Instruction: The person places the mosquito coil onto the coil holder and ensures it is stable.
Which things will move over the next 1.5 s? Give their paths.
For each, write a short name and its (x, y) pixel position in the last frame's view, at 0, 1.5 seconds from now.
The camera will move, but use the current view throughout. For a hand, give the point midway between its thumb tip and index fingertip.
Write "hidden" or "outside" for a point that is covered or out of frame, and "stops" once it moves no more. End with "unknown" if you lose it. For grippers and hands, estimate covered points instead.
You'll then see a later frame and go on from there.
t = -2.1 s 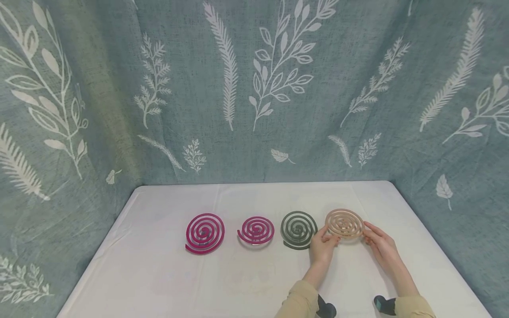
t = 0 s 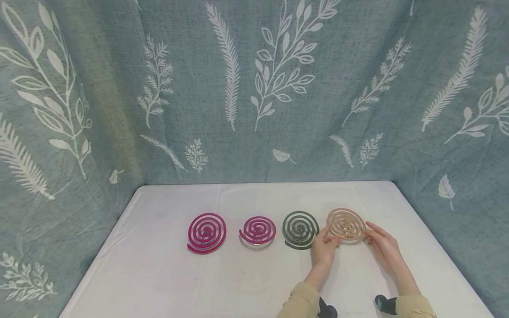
left hand: (321, 227) (327, 259)

